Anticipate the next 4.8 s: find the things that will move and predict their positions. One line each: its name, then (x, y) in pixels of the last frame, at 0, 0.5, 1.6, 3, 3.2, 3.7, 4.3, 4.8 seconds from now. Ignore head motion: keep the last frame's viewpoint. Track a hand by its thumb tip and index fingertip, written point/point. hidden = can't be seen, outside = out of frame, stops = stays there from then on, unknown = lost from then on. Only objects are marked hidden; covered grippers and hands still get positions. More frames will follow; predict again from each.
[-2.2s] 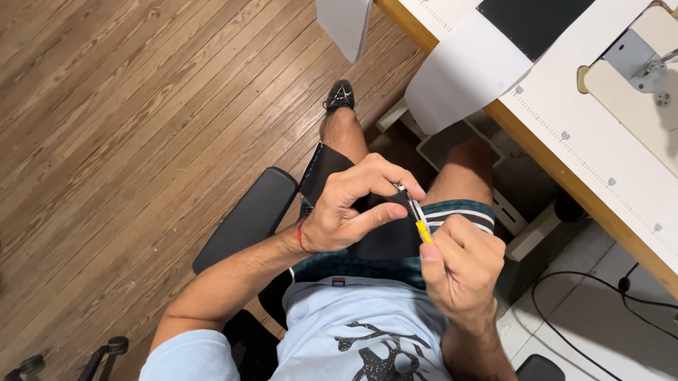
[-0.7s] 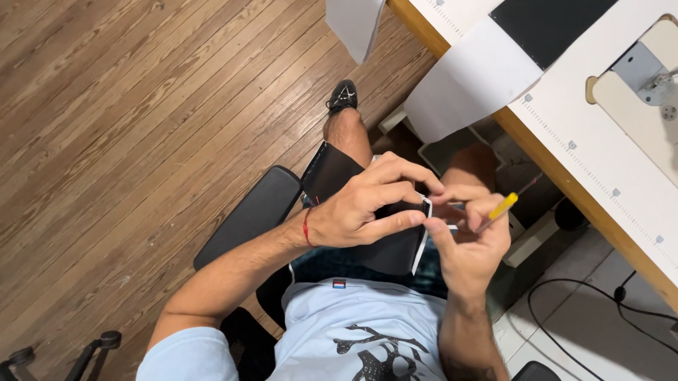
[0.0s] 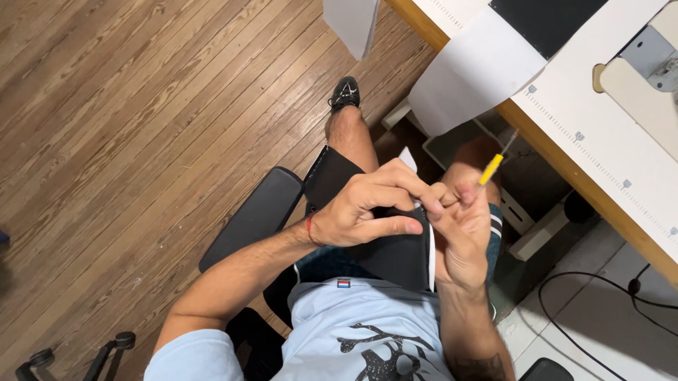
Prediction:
yellow seam ripper: (490, 169) (442, 237) (467, 213) (433, 225) (435, 223) (427, 216) (450, 205) (515, 197)
black and white stitched fabric piece: (390, 241) (390, 227) (389, 233) (391, 220) (391, 219) (387, 224) (392, 228) (396, 206)
left hand: (425, 225)/(415, 228) (415, 210)/(400, 208) (420, 223)/(425, 219) (411, 196)/(397, 198) (409, 197)/(397, 198) (413, 198)/(411, 200) (425, 206)/(422, 204) (432, 214)/(414, 206)
right hand: (433, 207)/(469, 200) (445, 246)/(463, 277) (459, 225)/(441, 242) (445, 234)/(447, 255) (447, 230)/(452, 257) (443, 220)/(433, 251) (462, 216)/(437, 239) (429, 203)/(480, 219)

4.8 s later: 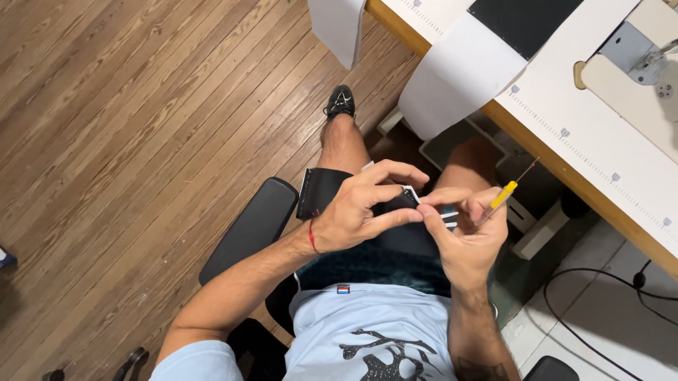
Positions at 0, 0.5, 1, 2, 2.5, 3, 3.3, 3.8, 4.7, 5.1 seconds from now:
yellow seam ripper: (503, 195) (471, 166) (429, 240) (417, 221) (495, 195) (482, 166) (435, 217) (427, 229) (485, 204) (485, 195)
black and white stitched fabric piece: (388, 210) (383, 234) (377, 231) (374, 236) (387, 233) (386, 232) (383, 227) (383, 222) (385, 214) (383, 212)
left hand: (421, 216)/(405, 208) (414, 224)/(401, 220) (400, 220)/(404, 203) (408, 228)/(406, 211) (417, 223)/(398, 215) (416, 221)/(403, 217) (404, 210)/(403, 200) (396, 204)/(400, 188) (413, 233)/(403, 210) (415, 227)/(405, 212)
right hand: (420, 205)/(471, 219) (416, 204)/(454, 196) (443, 251)/(451, 272) (432, 232)/(429, 254) (418, 219)/(467, 227) (420, 199)/(461, 201) (456, 222)/(446, 243) (442, 233)/(456, 264) (414, 219)/(462, 228) (416, 209)/(457, 216)

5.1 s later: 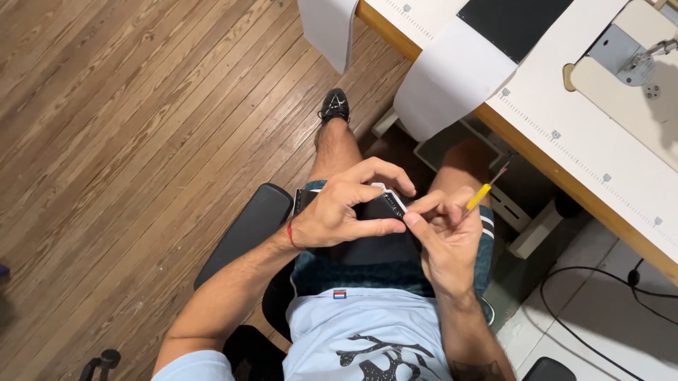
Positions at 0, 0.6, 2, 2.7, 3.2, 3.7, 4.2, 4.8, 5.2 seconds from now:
yellow seam ripper: (478, 197) (446, 238) (430, 222) (489, 193) (491, 190) (425, 238) (420, 230) (480, 204) (485, 210)
black and white stitched fabric piece: (377, 216) (374, 239) (373, 227) (383, 218) (383, 232) (378, 225) (375, 224) (384, 216) (385, 210)
left hand: (408, 230)/(399, 215) (389, 231)/(385, 212) (406, 242)/(403, 220) (413, 231)/(409, 215) (404, 230)/(401, 212) (396, 217)/(399, 188) (396, 214)/(396, 191) (410, 227)/(404, 209) (414, 223)/(405, 208)
right hand: (410, 212)/(451, 218) (440, 243)/(433, 258) (425, 229)/(430, 252) (417, 209)/(459, 216) (445, 216)/(462, 222) (430, 241)/(448, 269) (422, 235)/(439, 258) (416, 217)/(456, 224) (413, 207)/(458, 223)

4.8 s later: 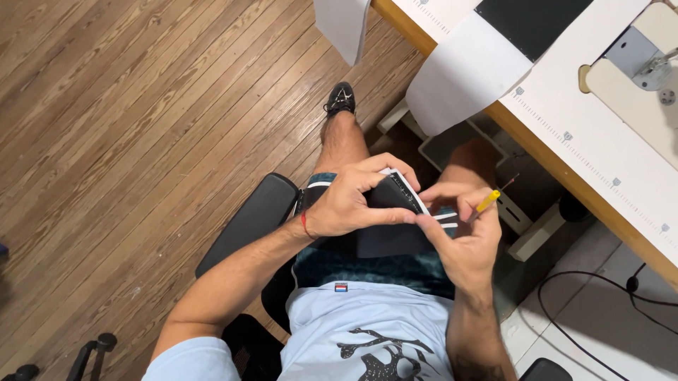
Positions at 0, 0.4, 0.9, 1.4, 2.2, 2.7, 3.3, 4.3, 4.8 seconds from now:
yellow seam ripper: (487, 201) (491, 207) (490, 184) (508, 205) (463, 224) (436, 234) (432, 234) (424, 217) (427, 221)
black and white stitched fabric piece: (390, 210) (391, 203) (386, 207) (393, 206) (388, 224) (386, 214) (381, 211) (381, 205) (383, 204)
left hand: (416, 221)/(411, 203) (420, 218)/(412, 202) (418, 221)/(415, 206) (419, 218)/(419, 200) (410, 223)/(413, 199) (408, 221)/(409, 202) (407, 227)/(408, 208) (404, 208)/(398, 198) (405, 212)/(397, 201)
right hand: (422, 212)/(462, 220) (419, 202)/(463, 219) (419, 201)/(467, 202) (428, 197)/(475, 213) (442, 238)/(453, 241) (445, 234)/(467, 271) (440, 236)/(458, 267) (437, 221)/(448, 255) (437, 223)/(452, 258)

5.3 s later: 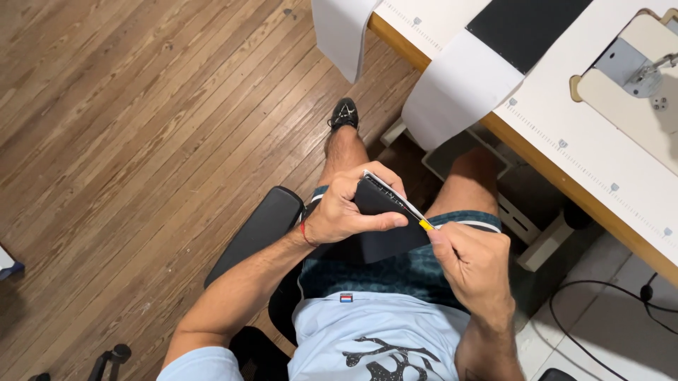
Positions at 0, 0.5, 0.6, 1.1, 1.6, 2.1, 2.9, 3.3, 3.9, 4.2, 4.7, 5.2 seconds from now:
yellow seam ripper: (427, 225) (478, 210) (488, 210) (505, 185) (446, 235) (432, 243) (477, 216) (493, 207) (475, 183) (447, 241) (437, 239) (437, 240)
left hand: (404, 220)/(400, 205) (406, 222)/(405, 205) (413, 226)/(411, 210) (420, 229)/(422, 213) (407, 225)/(408, 205) (401, 224)/(404, 198) (408, 228)/(409, 208) (417, 235)/(416, 205) (418, 235)/(426, 211) (411, 230)/(418, 202) (405, 228)/(411, 201) (406, 227)/(410, 201)
right hand: (435, 228)/(452, 261) (450, 230)/(458, 239) (419, 230)/(465, 238) (425, 208)/(471, 209) (452, 242)/(454, 263) (437, 249)/(461, 277) (449, 224)/(450, 231) (418, 220)/(468, 226) (420, 218)/(459, 208) (457, 244)/(458, 271) (447, 241)/(466, 272) (446, 242)/(465, 274)

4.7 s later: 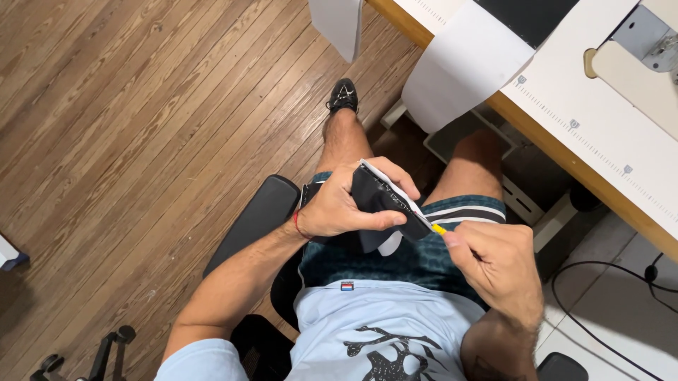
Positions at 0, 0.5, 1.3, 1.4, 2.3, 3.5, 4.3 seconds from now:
yellow seam ripper: (439, 230) (438, 231) (432, 214) (468, 204) (502, 168) (442, 226) (504, 191)
left hand: (405, 220)/(411, 192) (406, 218)/(411, 191) (407, 213)/(410, 182) (409, 215)/(411, 184) (422, 218)/(428, 186) (410, 206)/(405, 183) (416, 216)/(415, 184)
right hand: (450, 232)/(468, 263) (448, 233)/(468, 265) (446, 213)/(441, 245) (465, 222)/(452, 234) (425, 197)/(477, 199) (442, 230)/(469, 259) (445, 210)/(477, 218)

